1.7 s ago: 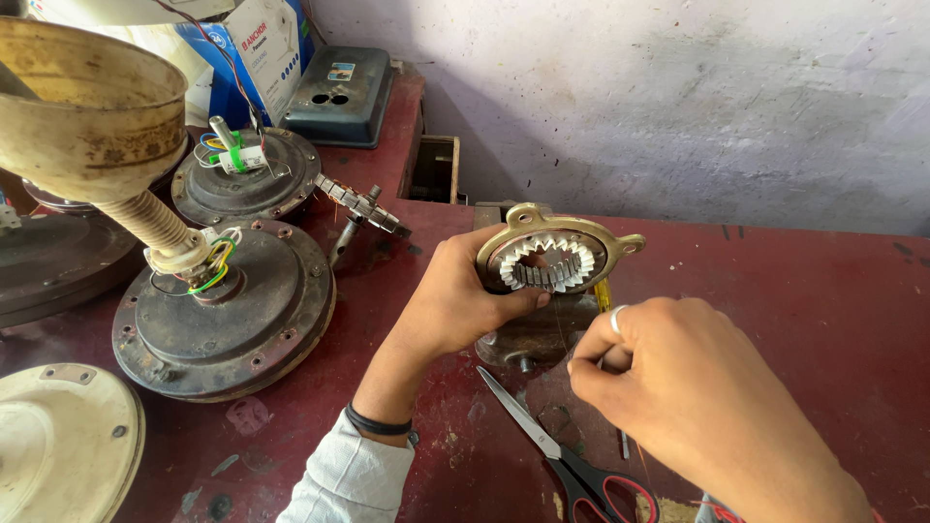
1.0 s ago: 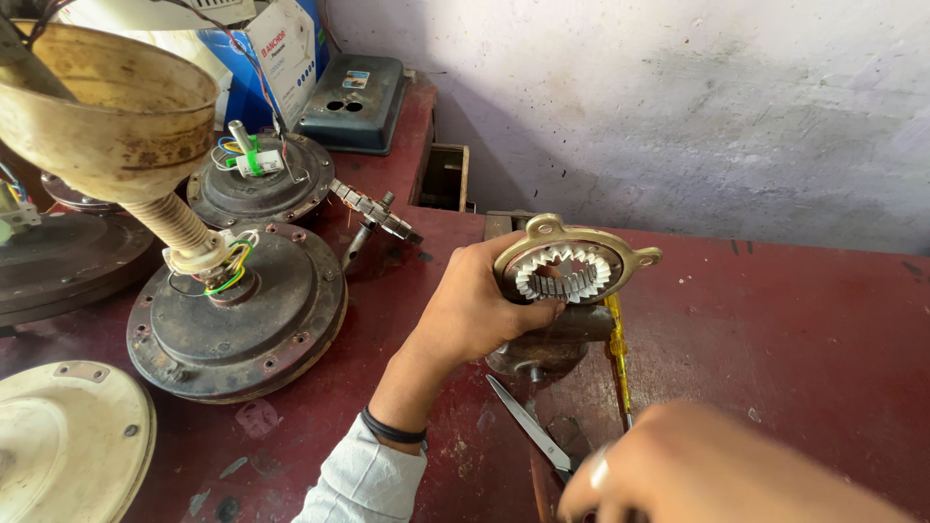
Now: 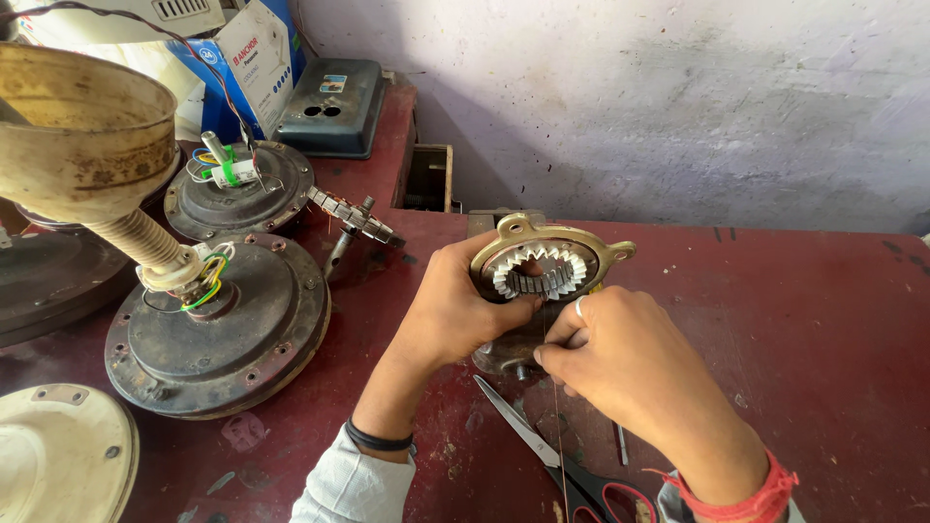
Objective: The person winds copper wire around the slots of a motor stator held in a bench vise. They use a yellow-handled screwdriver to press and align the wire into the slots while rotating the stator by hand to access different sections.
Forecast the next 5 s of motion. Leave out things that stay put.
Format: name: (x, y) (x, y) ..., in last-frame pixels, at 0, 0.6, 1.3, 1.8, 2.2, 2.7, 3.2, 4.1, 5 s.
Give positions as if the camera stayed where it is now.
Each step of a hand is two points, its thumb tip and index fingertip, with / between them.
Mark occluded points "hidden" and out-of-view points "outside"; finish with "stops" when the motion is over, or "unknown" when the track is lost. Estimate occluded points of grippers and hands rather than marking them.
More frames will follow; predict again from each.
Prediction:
thin copper wire: (546, 341) (545, 343) (534, 366) (571, 412) (547, 405) (539, 401) (584, 409) (534, 308) (536, 401)
left hand: (535, 301)/(537, 261) (537, 308)/(536, 261) (541, 306)/(536, 272) (517, 310)/(537, 242) (483, 285)/(534, 251) (486, 288)/(532, 263) (490, 280)/(442, 227) (506, 319)/(519, 309) (471, 267)/(522, 243)
right hand: (538, 351)/(552, 353) (540, 350)/(550, 343) (558, 484)/(562, 480) (574, 299)/(589, 307) (546, 285)/(576, 317) (533, 292)/(560, 313) (583, 321)/(593, 312) (563, 323)/(556, 297) (537, 308)/(541, 297)

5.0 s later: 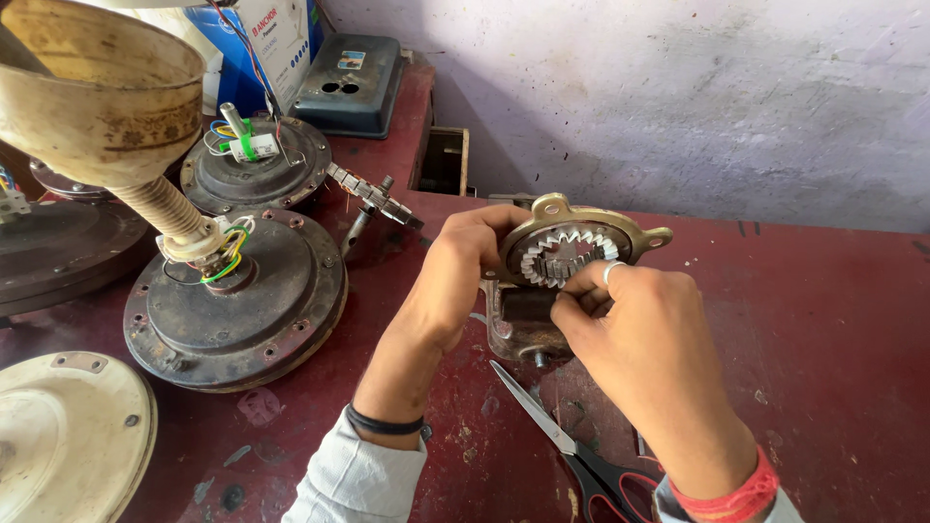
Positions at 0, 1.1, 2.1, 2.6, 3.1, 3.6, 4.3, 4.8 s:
thin copper wire: (558, 389) (587, 398) (588, 401) (587, 336) (590, 347) (572, 324) (585, 334) (587, 345)
left hand: (495, 251)/(547, 229) (557, 287)/(562, 262) (554, 298)/(552, 256) (560, 303)/(556, 256) (554, 294)/(556, 255) (547, 292)/(557, 256) (547, 294)/(551, 254) (550, 296)/(555, 243)
right hand: (563, 296)/(566, 285) (586, 334)/(591, 299) (583, 336)/(578, 328) (615, 371)/(607, 366) (633, 400)/(643, 408) (603, 381)/(615, 385) (572, 290)/(566, 252) (571, 295)/(558, 243)

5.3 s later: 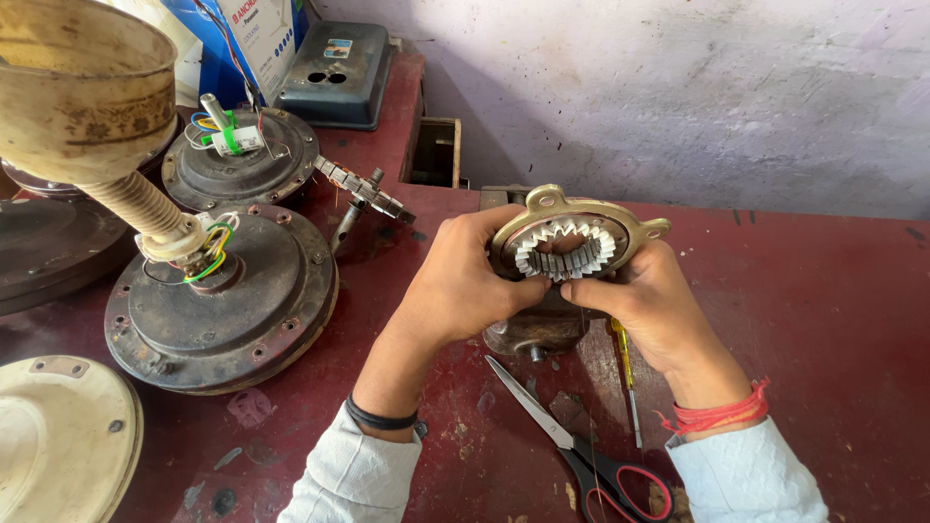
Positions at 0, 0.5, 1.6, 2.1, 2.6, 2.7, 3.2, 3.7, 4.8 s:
thin copper wire: (586, 341) (586, 339) (568, 317) (558, 319) (562, 386) (557, 342) (571, 431) (597, 398) (562, 385)
left hand: (545, 285)/(549, 226) (545, 287)/(548, 225) (555, 281)/(561, 226) (557, 283)/(555, 233) (554, 281)/(552, 236) (546, 285)/(555, 235) (570, 284)/(561, 228) (564, 291)/(563, 223) (525, 271)/(567, 221)
right hand: (569, 290)/(558, 226) (571, 285)/(557, 242) (567, 334)/(592, 332) (544, 431)/(565, 428) outside (482, 518)/(574, 518) (553, 364)/(565, 360) (581, 333)/(565, 316) (559, 253)/(571, 262)

